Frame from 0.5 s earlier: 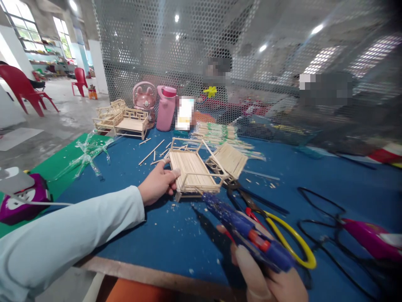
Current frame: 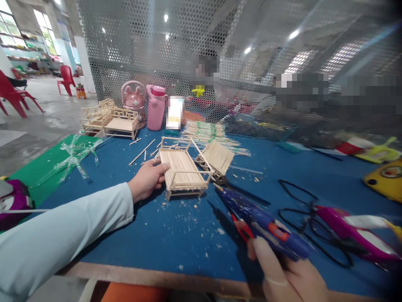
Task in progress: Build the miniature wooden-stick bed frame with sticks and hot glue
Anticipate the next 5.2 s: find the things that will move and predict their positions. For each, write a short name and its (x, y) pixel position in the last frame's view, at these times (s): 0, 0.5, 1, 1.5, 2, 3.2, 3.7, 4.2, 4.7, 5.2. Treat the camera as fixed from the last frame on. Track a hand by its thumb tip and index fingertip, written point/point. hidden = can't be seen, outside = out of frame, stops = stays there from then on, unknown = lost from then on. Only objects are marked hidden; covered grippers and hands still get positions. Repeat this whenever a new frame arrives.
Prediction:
blue hot glue gun: (264, 225) (266, 198) (231, 139) (235, 145) (254, 150) (248, 151) stops
flat wooden-stick platform: (216, 159) (216, 159) (216, 159) (216, 159) (228, 150) (232, 155) stops
dark blue-handled cutting pliers: (242, 191) (242, 191) (242, 191) (242, 191) (242, 191) (242, 191) (252, 174) (245, 186) (248, 204) (252, 231)
left hand: (199, 165)/(200, 164) (195, 173)/(195, 175) (201, 176)/(202, 177) (200, 176)/(204, 181) (199, 176)/(201, 180) (198, 178)/(201, 184) (200, 177)/(201, 183) (199, 177)/(200, 183) (200, 177)/(201, 182) (196, 172)/(196, 177)
right hand: (277, 232)/(280, 258) (289, 199)/(269, 209) (253, 149)/(260, 135) (250, 154)/(256, 146) (265, 154)/(280, 146) (274, 194)/(271, 190) (282, 181)/(276, 175) (273, 190)/(270, 187) unknown

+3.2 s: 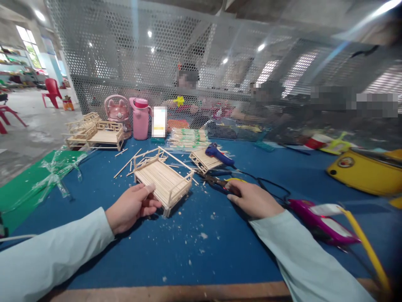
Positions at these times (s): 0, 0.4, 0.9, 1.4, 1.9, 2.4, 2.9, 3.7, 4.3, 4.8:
dark blue-handled cutting pliers: (225, 175) (228, 179) (223, 191) (226, 211) (229, 233) stops
left hand: (183, 186)/(185, 192) (185, 185)/(186, 192) (185, 185)/(185, 191) (185, 185)/(186, 190) (181, 180)/(181, 186) (183, 179)/(182, 186) (187, 180)/(182, 187) (186, 174)/(182, 171) (183, 184)/(179, 189) (181, 188)/(177, 185)
right hand: (256, 195)/(254, 191) (259, 182)/(255, 177) (253, 191)/(251, 188) unknown

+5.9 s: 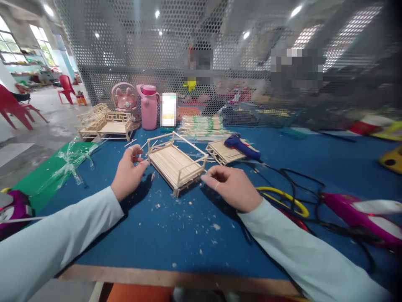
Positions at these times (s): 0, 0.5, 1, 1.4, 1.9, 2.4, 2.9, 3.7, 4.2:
wooden-stick bed frame with rails: (176, 164) (178, 169) (181, 171) (183, 175) (187, 178) (185, 174) (187, 175) (186, 174) (187, 177)
blue hot glue gun: (241, 146) (241, 146) (241, 146) (241, 146) (241, 146) (241, 146) (241, 146) (241, 146) (233, 142)
left hand: (177, 161)/(172, 150) (172, 166)/(175, 157) (182, 165)/(182, 161) (189, 172)/(189, 165) (186, 174)/(189, 165) (190, 171)/(186, 163) (190, 170)/(187, 164) (190, 171)/(189, 166) (191, 170)/(189, 167)
right hand: (231, 176)/(237, 184) (232, 178)/(226, 176) (243, 170)/(241, 167) (269, 163)/(253, 157) (265, 157)/(253, 159) (255, 168)/(246, 161) (241, 167)/(240, 162) (258, 153)/(255, 148) (263, 156)/(257, 156)

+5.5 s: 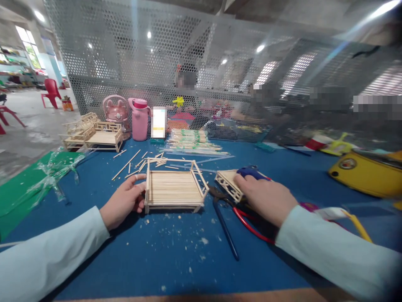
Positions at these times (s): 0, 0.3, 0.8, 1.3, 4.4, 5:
wooden-stick bed frame with rails: (175, 187) (175, 187) (176, 188) (176, 186) (186, 195) (186, 195)
blue hot glue gun: (251, 174) (239, 164) (240, 165) (231, 155) (237, 159) (237, 159)
flat wooden-stick platform: (233, 183) (222, 172) (224, 170) (217, 162) (224, 161) (224, 161)
right hand: (279, 187)/(267, 182) (262, 172)/(253, 170) (256, 171)/(250, 169) (255, 168)/(248, 163) (223, 172)/(224, 176) (219, 168)/(221, 172)

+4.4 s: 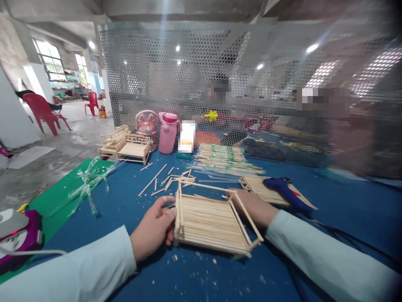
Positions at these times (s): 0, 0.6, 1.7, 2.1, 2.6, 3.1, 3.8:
wooden-stick bed frame with rails: (210, 221) (210, 221) (202, 216) (202, 213) (202, 213) (203, 216) (199, 216)
bunch of clear green-printed plastic wrappers: (88, 185) (88, 185) (88, 185) (88, 185) (88, 185) (88, 185) (162, 166)
left hand: (211, 206)/(206, 202) (211, 206)/(206, 201) (198, 204)/(201, 197) (199, 210)/(200, 200) (200, 209)/(200, 197) unknown
right hand: (256, 199)/(257, 204) (251, 193)/(253, 199) (273, 208)/(269, 198) (267, 217)/(262, 204) (263, 222)/(256, 205) (270, 211)/(286, 226) (273, 211)/(278, 194)

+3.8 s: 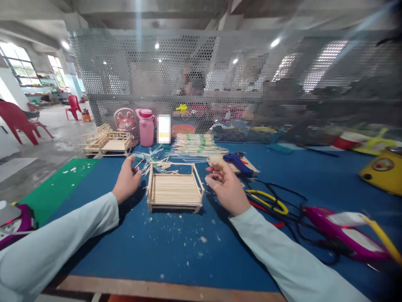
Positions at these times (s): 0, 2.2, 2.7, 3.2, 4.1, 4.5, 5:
left hand: (170, 171)/(168, 155) outside (168, 156)/(172, 155) (183, 169)/(189, 174) (190, 189)/(194, 187) (191, 189)/(195, 188) (194, 192)/(197, 192)

